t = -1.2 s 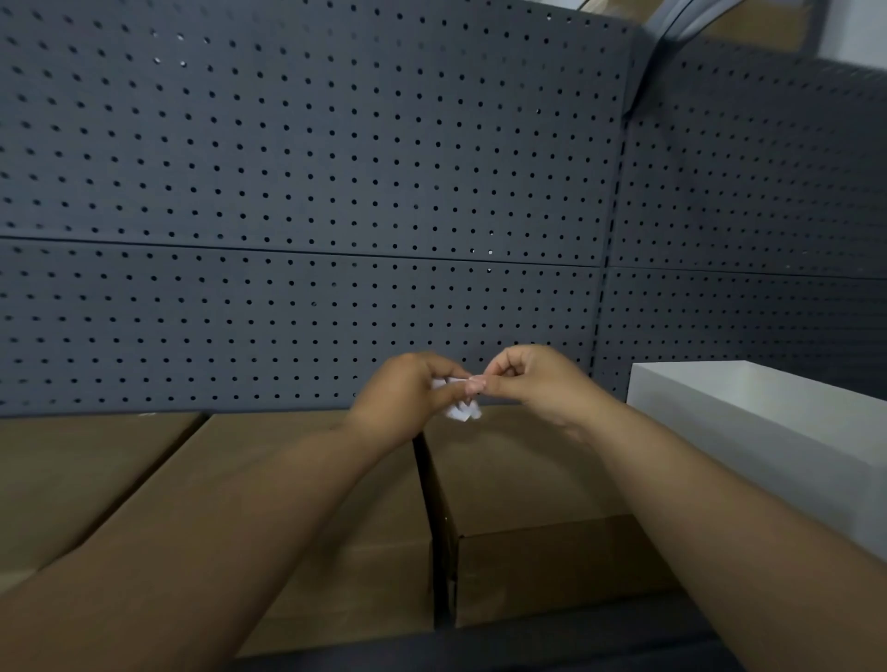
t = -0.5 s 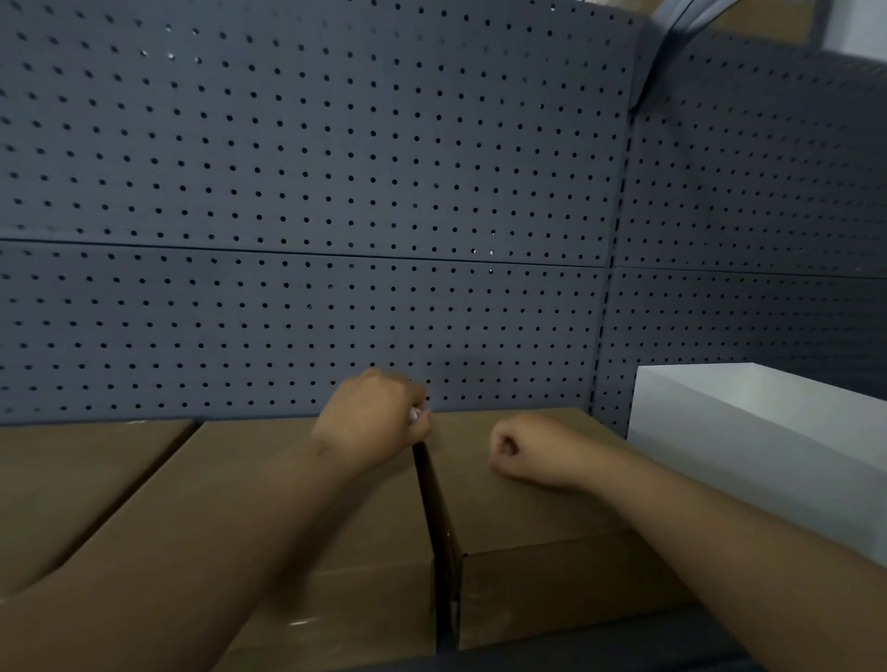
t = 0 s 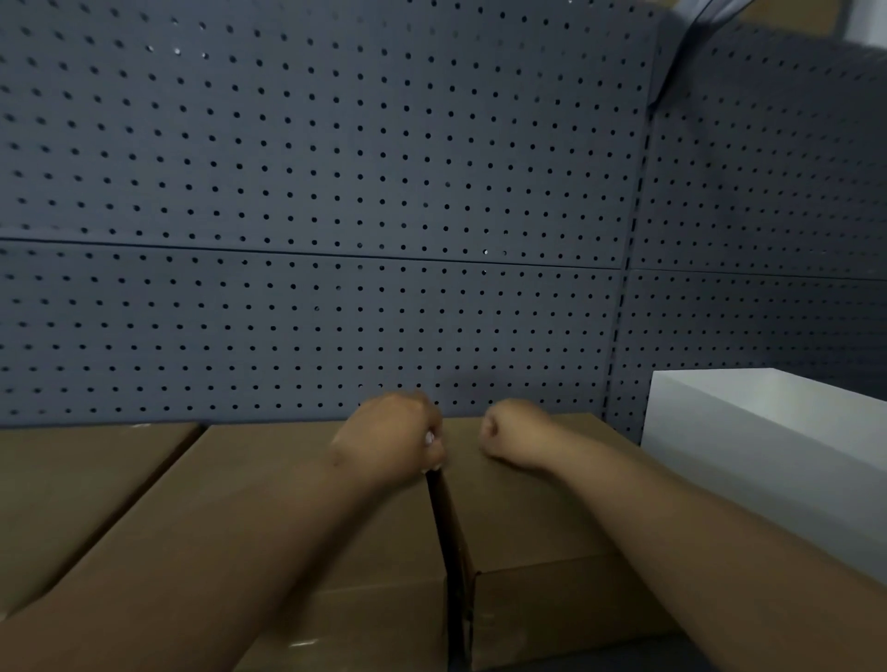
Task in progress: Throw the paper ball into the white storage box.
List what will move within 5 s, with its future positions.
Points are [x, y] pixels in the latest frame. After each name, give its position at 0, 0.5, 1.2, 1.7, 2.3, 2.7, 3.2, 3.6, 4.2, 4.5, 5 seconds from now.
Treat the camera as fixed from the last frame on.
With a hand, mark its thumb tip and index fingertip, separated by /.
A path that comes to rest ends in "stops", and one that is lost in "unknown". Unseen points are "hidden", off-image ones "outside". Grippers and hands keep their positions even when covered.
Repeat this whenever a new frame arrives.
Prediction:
crumpled white paper ball: [430, 438] [435, 457] [430, 458] [443, 462] [444, 470] [432, 474] [471, 455] [648, 420] [871, 375] outside [856, 450]
left hand: [438, 440]/[432, 445] [442, 439]/[442, 443] [438, 436]/[437, 421] [448, 436]/[437, 416] [452, 431]/[431, 433] [445, 430]/[426, 431] [489, 409]/[468, 426] [711, 395]/[639, 402] [853, 367]/[847, 372] [859, 400]/[856, 420] [861, 420]/[834, 424]
right hand: [490, 440]/[498, 458] [475, 446]/[482, 456] [507, 463]/[509, 476] [525, 490]/[526, 500] [546, 502]/[549, 519] [500, 532]/[499, 542] [629, 434]/[624, 446] [772, 405]/[766, 421] outside outside outside

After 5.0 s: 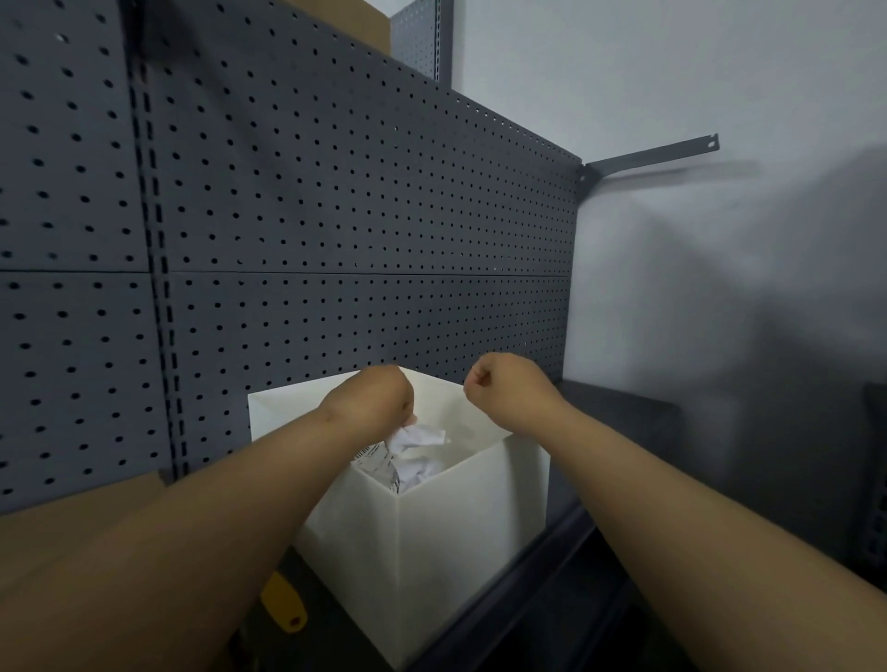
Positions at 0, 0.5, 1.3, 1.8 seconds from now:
left hand: [412, 409]/[402, 416] [385, 421]/[390, 425] [396, 395]/[384, 417] [411, 408]/[393, 412]

